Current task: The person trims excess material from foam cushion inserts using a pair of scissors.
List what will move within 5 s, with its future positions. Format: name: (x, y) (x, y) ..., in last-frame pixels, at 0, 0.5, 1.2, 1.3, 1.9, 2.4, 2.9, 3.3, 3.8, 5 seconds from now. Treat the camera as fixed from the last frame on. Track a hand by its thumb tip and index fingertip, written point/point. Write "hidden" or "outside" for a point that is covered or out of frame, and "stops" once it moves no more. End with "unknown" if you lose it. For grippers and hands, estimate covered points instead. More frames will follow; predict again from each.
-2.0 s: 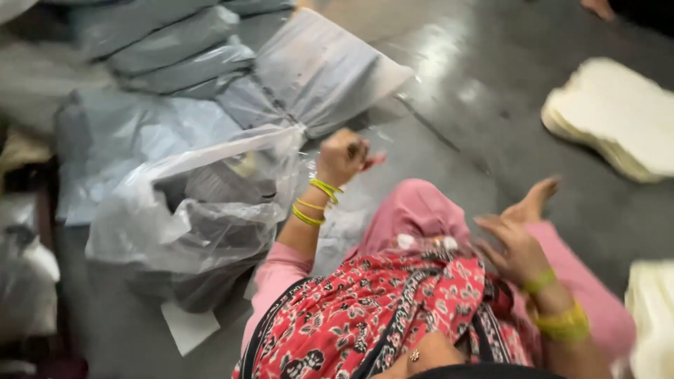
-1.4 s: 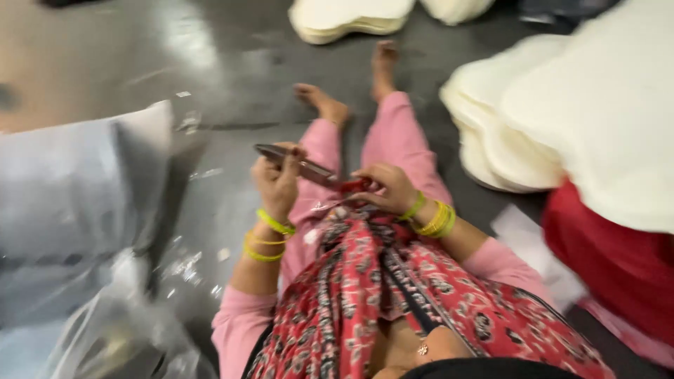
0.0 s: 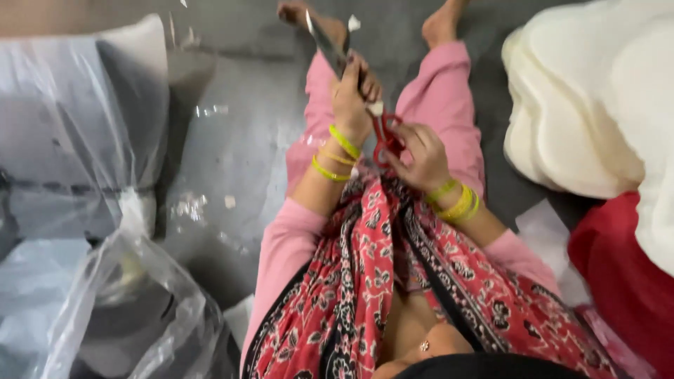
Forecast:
red-handled scissors: (363, 95) (460, 84) (450, 74) (456, 75) (525, 28) (585, 27) (568, 22) (528, 6) (506, 39) (324, 32)
stack of white foam inserts: outside outside outside outside outside outside outside outside (342, 38) (379, 51)
left hand: (355, 61)/(361, 69) (398, 178)/(413, 150) (305, 219)/(306, 219) (307, 190)/(306, 185) outside outside unknown
right hand: (386, 149)/(399, 127) (436, 117)/(448, 115) (439, 118)/(445, 119) (443, 116)/(449, 118) (493, 77)/(503, 73) (556, 47)/(553, 62) (537, 44)/(537, 48) (498, 49)/(504, 54) (476, 81)/(484, 84) (330, 83)/(339, 58)

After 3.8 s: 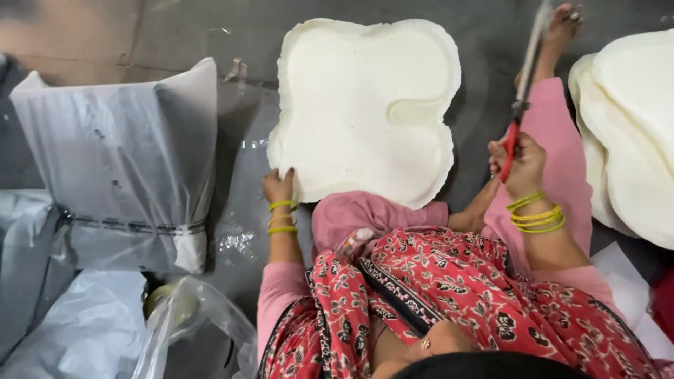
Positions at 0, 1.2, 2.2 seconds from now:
red-handled scissors: (520, 105) (350, 101) outside
stack of white foam inserts: (365, 111) (309, 95) (309, 95)
white foam cushion insert: hidden (319, 89) (467, 49)
left hand: (290, 168)/(276, 169) (347, 119)/(342, 118) (368, 182)/(362, 158)
right hand: (492, 142)/(501, 144) (355, 143)/(364, 121) outside

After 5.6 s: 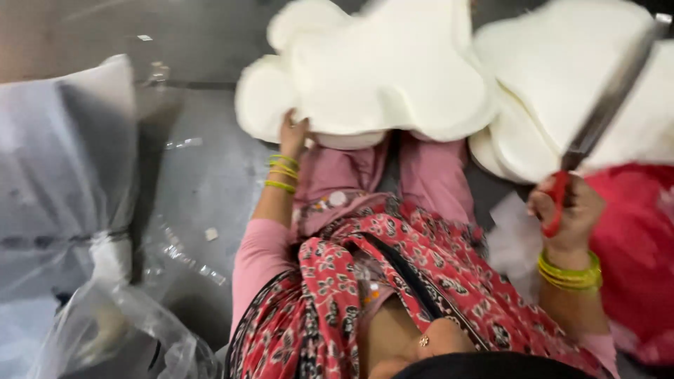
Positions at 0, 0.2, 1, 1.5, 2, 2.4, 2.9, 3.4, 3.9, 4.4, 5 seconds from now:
red-handled scissors: (584, 142) (517, 175) (434, 192) (429, 183) (429, 183) (427, 180) (415, 169) (411, 171) (413, 158) stops
white foam cushion insert: (390, 68) (380, 71) (371, 71) (379, 77) stops
left hand: (311, 121)/(296, 107) (322, 131)/(310, 113) (395, 143)/(396, 143) (401, 146)/(400, 142) (403, 146)/(404, 142) (404, 146)/(405, 144) (403, 146)/(405, 144) (398, 131)/(401, 135) (397, 133)/(399, 132) (395, 132)/(401, 134) (393, 135)/(400, 138)
right hand: (539, 192)/(546, 193) (500, 216)/(501, 210) (444, 218)/(441, 224) (435, 205)/(434, 211) (431, 208)/(429, 210) (429, 202)/(426, 209) (413, 191)/(411, 198) (410, 191)/(409, 200) (410, 181)/(410, 187) (417, 178)/(417, 185) (414, 179)/(420, 186)

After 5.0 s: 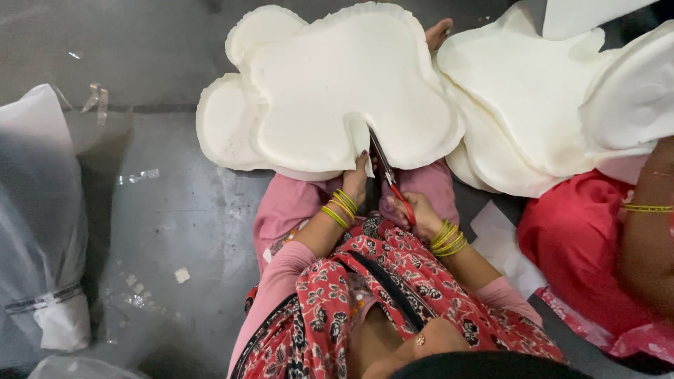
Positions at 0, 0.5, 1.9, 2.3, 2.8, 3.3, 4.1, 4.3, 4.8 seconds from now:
red-handled scissors: (389, 175) (413, 188) (397, 181) (397, 180) (405, 173) (404, 169) (409, 162) (408, 162) (430, 171)
white foam cushion insert: (352, 89) (344, 93) (342, 103) (342, 101) (344, 103) (345, 102) (348, 100) (349, 101) (350, 94)
left hand: (367, 152)/(373, 154) (355, 144)/(367, 147) (347, 165)/(355, 172) (347, 165)/(355, 171) (348, 165)/(354, 169) (349, 166)/(355, 173) (351, 168)/(355, 176) (351, 167)/(356, 176) (352, 171)/(353, 169)
right hand: (391, 199)/(398, 206) (425, 214)/(425, 222) (411, 193)/(414, 206) (407, 196)/(417, 205) (420, 187)/(428, 199) (421, 184)/(429, 196) (427, 179)/(437, 187) (426, 179)/(436, 186) (441, 200)/(443, 205)

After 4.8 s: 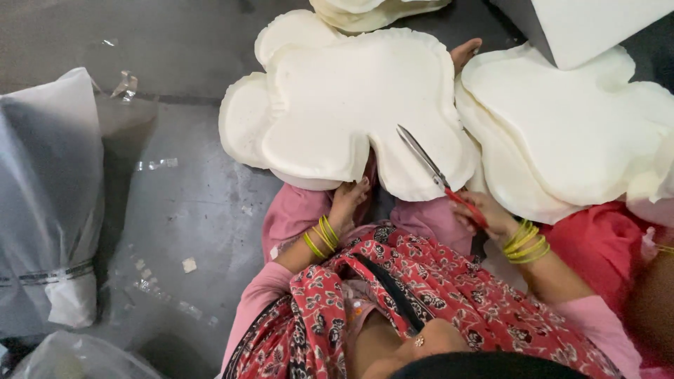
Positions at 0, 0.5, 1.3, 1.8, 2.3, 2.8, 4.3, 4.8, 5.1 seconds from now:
red-handled scissors: (439, 179) (438, 215) (486, 124) (478, 195) (452, 213) (443, 188) (439, 181) stops
white foam cushion insert: (365, 108) (369, 106) (355, 91) (372, 104) (378, 104) stops
left hand: (365, 179)/(367, 178) (381, 175)/(384, 180) (321, 126)/(323, 114) (359, 176)/(352, 166) (352, 182)/(349, 168) (352, 186)/(347, 169) (351, 189)/(346, 175) (352, 189)/(350, 177) (352, 191)/(350, 179)
right hand: (449, 207)/(452, 213) (446, 243)/(444, 250) (464, 149)/(466, 150) (479, 229)/(480, 234) (459, 240)/(459, 247) (452, 217)/(450, 214) (449, 211)/(455, 209) stops

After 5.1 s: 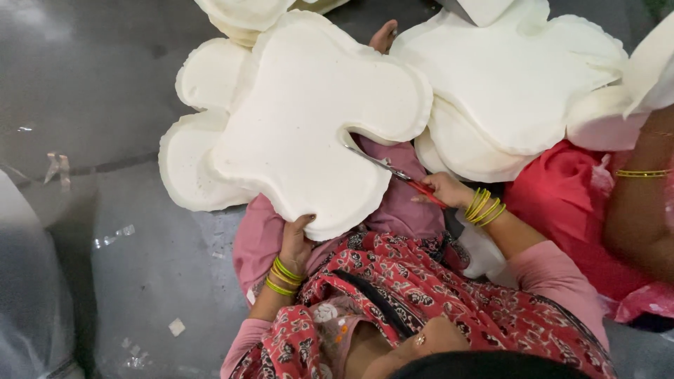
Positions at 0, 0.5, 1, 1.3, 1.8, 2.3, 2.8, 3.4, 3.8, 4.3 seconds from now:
red-handled scissors: (398, 173) (397, 173) (428, 168) (476, 134) (411, 137) (340, 141) (287, 137) (285, 140) (286, 135) (274, 139)
white foam cushion insert: (315, 122) (314, 123) (304, 105) (281, 73) (255, 144) (229, 148) (234, 145) stops
left hand: (312, 218)/(309, 203) (313, 216)/(311, 202) (276, 172)/(269, 140) (201, 73)/(210, 41) (206, 130)/(186, 114) (217, 180)/(201, 143) (215, 163)/(213, 153) stops
right hand: (415, 202)/(421, 197) (411, 202)/(418, 198) (438, 199)/(444, 196) (475, 182)/(474, 174) (418, 173)/(418, 170) (360, 168)/(365, 167) (319, 157)/(325, 128) (315, 151)/(318, 127) (316, 139)/(320, 123) (303, 143)/(307, 125)

